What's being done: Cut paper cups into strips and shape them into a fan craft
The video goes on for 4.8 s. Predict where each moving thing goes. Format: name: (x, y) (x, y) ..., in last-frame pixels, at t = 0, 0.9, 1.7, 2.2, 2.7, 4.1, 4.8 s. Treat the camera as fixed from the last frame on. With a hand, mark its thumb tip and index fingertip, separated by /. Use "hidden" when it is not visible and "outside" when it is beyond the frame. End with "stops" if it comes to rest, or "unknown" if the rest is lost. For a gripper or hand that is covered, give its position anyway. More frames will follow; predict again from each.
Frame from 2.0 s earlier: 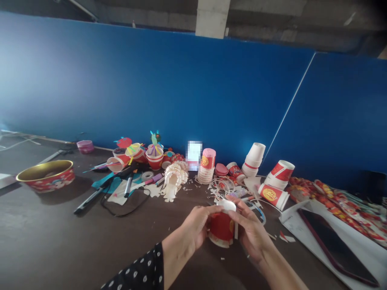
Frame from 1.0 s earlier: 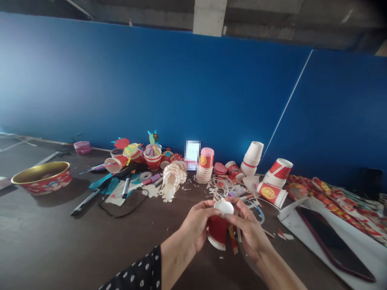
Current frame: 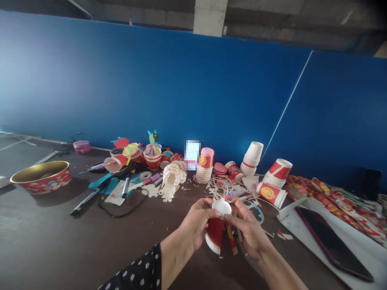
left hand: (219, 215)/(213, 203) (224, 214)/(217, 200) (218, 215)/(215, 200) (222, 216)/(217, 199) (219, 199)/(219, 200) (221, 210)/(216, 195) (220, 199)/(219, 202)
right hand: (225, 212)/(226, 199) (231, 207)/(229, 196) (227, 210)/(228, 197) (228, 210)/(229, 199) (232, 205)/(231, 195) (232, 205)/(233, 189) (232, 205)/(233, 190)

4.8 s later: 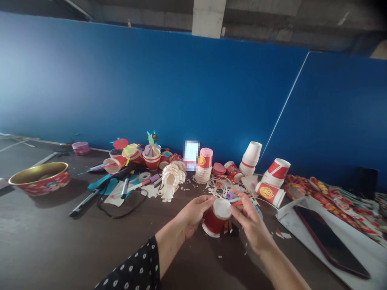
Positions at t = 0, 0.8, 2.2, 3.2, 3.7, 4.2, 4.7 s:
left hand: (219, 198)/(218, 202) (218, 200)/(214, 202) (216, 201)/(213, 191) (219, 207)/(217, 200) (219, 211)/(213, 195) (219, 211)/(211, 193) (220, 206)/(212, 190)
right hand: (231, 204)/(232, 190) (230, 204)/(226, 195) (235, 201)/(233, 187) stops

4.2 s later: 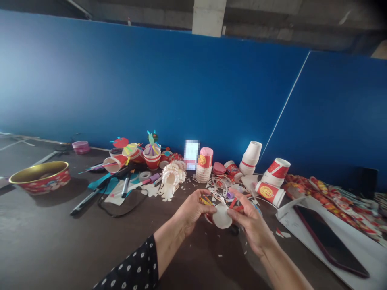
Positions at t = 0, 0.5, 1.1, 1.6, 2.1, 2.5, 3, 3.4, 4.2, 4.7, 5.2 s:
left hand: (219, 210)/(211, 193) (220, 205)/(212, 189) (220, 206)/(210, 187) (219, 208)/(209, 189) (221, 206)/(209, 188) (221, 210)/(208, 189) (221, 201)/(210, 188) (223, 210)/(210, 187) (224, 210)/(216, 188) (220, 209)/(211, 186) (219, 212)/(212, 189)

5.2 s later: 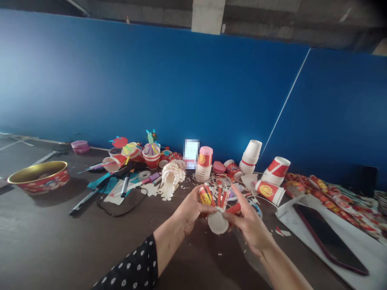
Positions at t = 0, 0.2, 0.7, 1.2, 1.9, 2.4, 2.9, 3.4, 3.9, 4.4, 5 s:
left hand: (219, 211)/(212, 188) (220, 211)/(212, 189) (217, 208)/(210, 185) (216, 209)/(207, 184) (218, 206)/(212, 190) (217, 196)/(217, 202) (221, 204)/(221, 204) (221, 209)/(219, 198) (224, 206)/(221, 197) (218, 211)/(219, 203) (220, 211)/(214, 208)
right hand: (223, 209)/(233, 185) (223, 209)/(233, 185) (229, 204)/(234, 186) (227, 209)/(236, 187) (227, 206)/(235, 186) (230, 204)/(237, 184) (227, 206)/(235, 184) (227, 204)/(233, 185) (227, 204)/(237, 183) (229, 209)/(229, 187) (226, 212)/(229, 186)

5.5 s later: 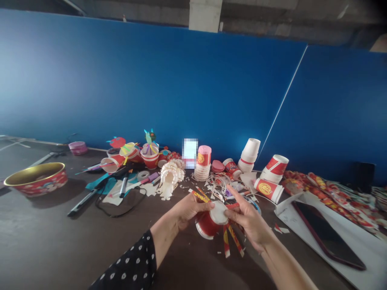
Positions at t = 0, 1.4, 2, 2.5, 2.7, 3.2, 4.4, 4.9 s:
left hand: (219, 207)/(215, 207) (220, 215)/(220, 207) (219, 221)/(223, 214) (220, 218)/(223, 212) (221, 218)/(222, 211) (221, 217)/(221, 213) (219, 221)/(222, 212) (221, 223)/(224, 211)
right hand: (225, 208)/(228, 185) (225, 213)/(225, 187) (226, 219)/(223, 189) (223, 218)/(222, 189) (223, 217)/(221, 191) (222, 214)/(222, 197) (220, 219)/(223, 204) (217, 220)/(225, 206)

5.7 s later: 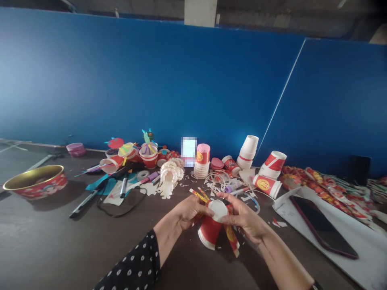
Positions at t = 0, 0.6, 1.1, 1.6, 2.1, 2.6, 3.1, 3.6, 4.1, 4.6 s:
left hand: (218, 216)/(219, 206) (217, 207)/(214, 210) (216, 212)/(216, 204) (217, 209)/(216, 204) (214, 207)/(211, 200) (215, 208)/(212, 199) (209, 217)/(207, 209) (203, 197)/(201, 196) (206, 234)/(205, 228) (204, 234)/(203, 230)
right hand: (221, 218)/(217, 195) (224, 220)/(217, 196) (225, 219)/(218, 195) (223, 217)/(219, 195) (224, 207)/(217, 191) (222, 207)/(217, 193) (214, 217)/(210, 206) (212, 221)/(206, 208) (214, 222)/(209, 202) (212, 240)/(212, 239)

